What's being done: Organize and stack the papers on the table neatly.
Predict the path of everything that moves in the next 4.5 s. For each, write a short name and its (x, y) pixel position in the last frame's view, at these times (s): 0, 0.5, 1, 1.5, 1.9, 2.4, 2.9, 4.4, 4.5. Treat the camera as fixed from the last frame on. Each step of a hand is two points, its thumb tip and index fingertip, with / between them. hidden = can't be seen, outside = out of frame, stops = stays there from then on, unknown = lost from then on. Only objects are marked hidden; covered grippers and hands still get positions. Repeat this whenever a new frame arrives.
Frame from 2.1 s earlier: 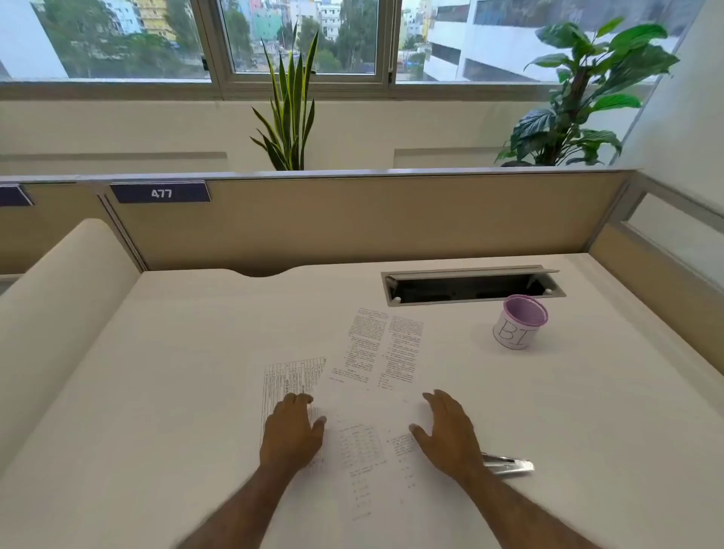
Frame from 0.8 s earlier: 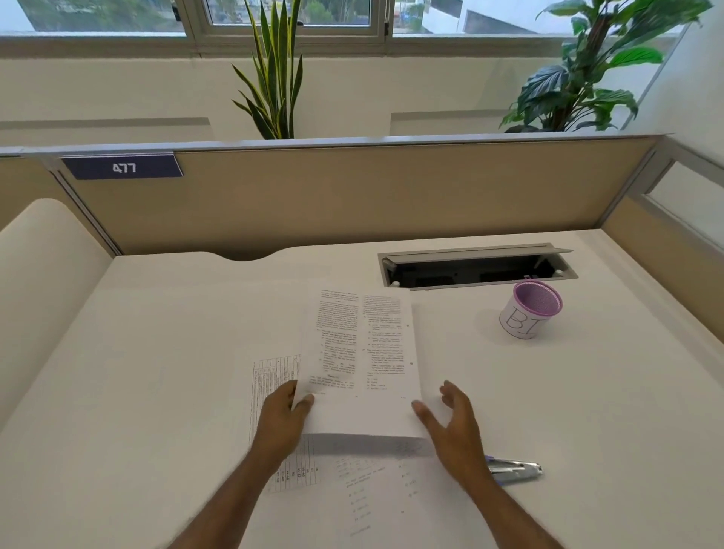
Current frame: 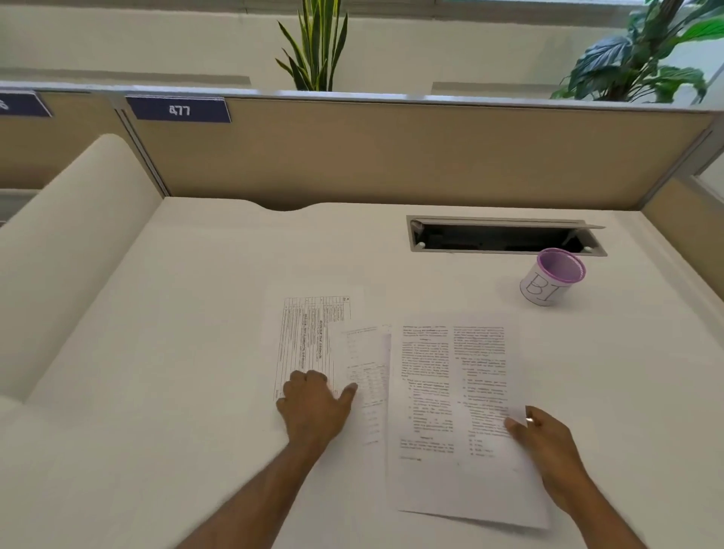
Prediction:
two-column printed sheet: (458, 413) (447, 416) (439, 410) (408, 404) (393, 409) (428, 399) (428, 391) (378, 363) (380, 360)
handwritten sheet: (368, 391) (370, 392) (374, 405) (343, 395) hidden hidden hidden hidden hidden
left hand: (354, 383)/(322, 380) (374, 375)/(322, 378) (362, 369)/(356, 361) (349, 371)/(334, 354) (342, 371)/(351, 358) (305, 323)/(285, 322) (319, 315)/(268, 316) (299, 307)/(330, 313) (317, 311)/(335, 307)
right hand: (506, 423)/(501, 410) (499, 427)/(492, 414) (488, 415)/(481, 406) (448, 408)/(447, 397) (440, 393)/(436, 380) (477, 399)/(470, 391) (477, 393)/(471, 384) (433, 343)/(437, 328) (435, 343)/(436, 328)

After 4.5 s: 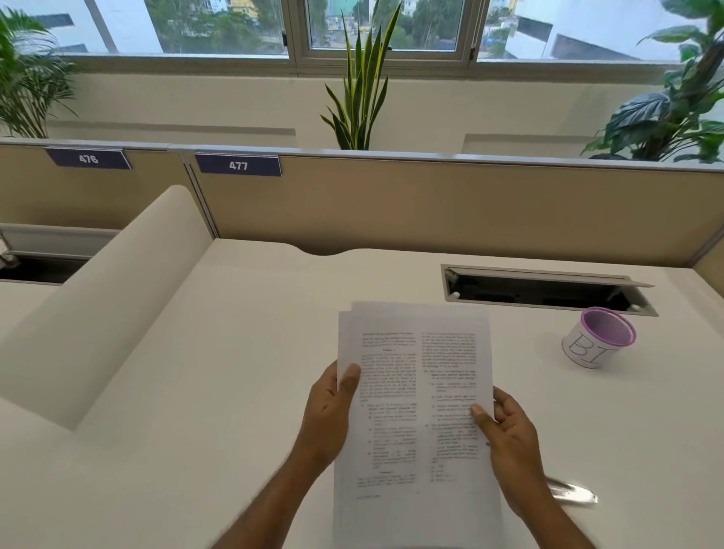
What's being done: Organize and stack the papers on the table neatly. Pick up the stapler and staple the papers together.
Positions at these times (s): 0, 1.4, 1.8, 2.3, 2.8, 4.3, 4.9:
two-column printed sheet: (417, 421) (434, 390) (423, 428) (441, 452) (443, 458) (426, 483) (409, 482)
silver and blue stapler: (569, 492) (569, 492) (569, 492) (569, 492) (569, 492) (494, 377) (487, 385)
left hand: (358, 367)/(374, 363) (380, 347)/(393, 342) (403, 357)/(411, 362) (404, 361)/(411, 379) (404, 355)/(405, 379) (424, 375)/(422, 390) (433, 383)/(429, 385)
right hand: (474, 406)/(475, 390) (494, 386)/(489, 368) (462, 346)/(476, 293) (454, 350)/(438, 354) (502, 372)/(493, 367) (465, 389)/(460, 364) (460, 394)/(457, 382)

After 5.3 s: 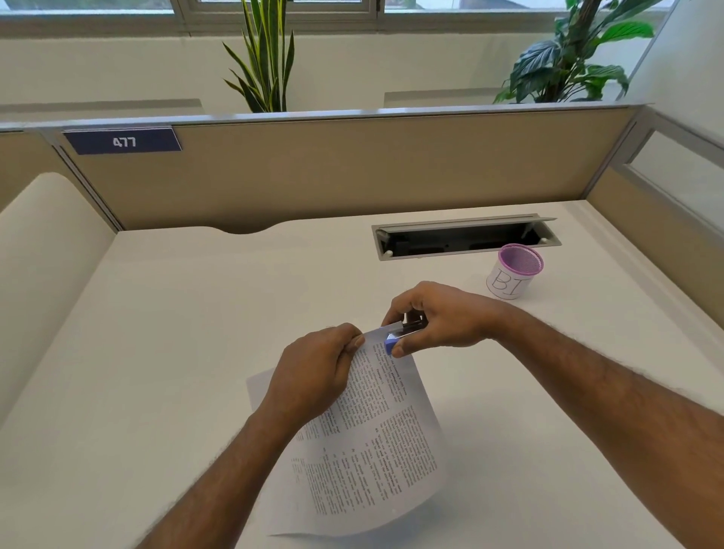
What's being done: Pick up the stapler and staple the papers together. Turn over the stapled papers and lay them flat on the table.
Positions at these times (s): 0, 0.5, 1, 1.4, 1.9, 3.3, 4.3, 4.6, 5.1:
two-column printed sheet: (356, 435) (361, 433) (360, 394) (357, 357) (357, 353) (333, 328) (310, 279) (331, 250) (336, 252)
silver and blue stapler: (406, 331) (407, 331) (474, 361) (480, 391) (490, 403) (490, 403) (490, 403) (490, 403) hidden
left hand: (366, 341)/(364, 344) (366, 341)/(366, 344) (318, 312)/(327, 332) (303, 308)/(320, 309) (303, 299)/(321, 302) (288, 285)/(257, 284) (288, 262)/(297, 267) (326, 219)/(314, 213) (294, 277)/(295, 268)
right hand: (386, 345)/(384, 335) (387, 344)/(389, 336) (457, 375)/(462, 367) (460, 405)/(476, 400) (396, 364)/(390, 337) (394, 332)/(386, 314) (296, 380)/(322, 318) (359, 289)/(350, 269) (369, 267)/(368, 253)

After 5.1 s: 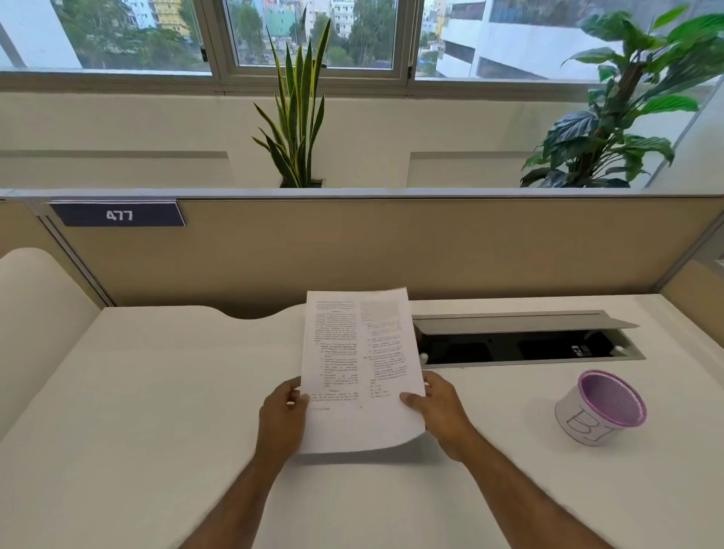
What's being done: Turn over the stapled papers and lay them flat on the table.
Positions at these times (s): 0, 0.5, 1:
left hand: (303, 399)/(305, 383) (316, 401)/(296, 379) (320, 413)/(309, 392)

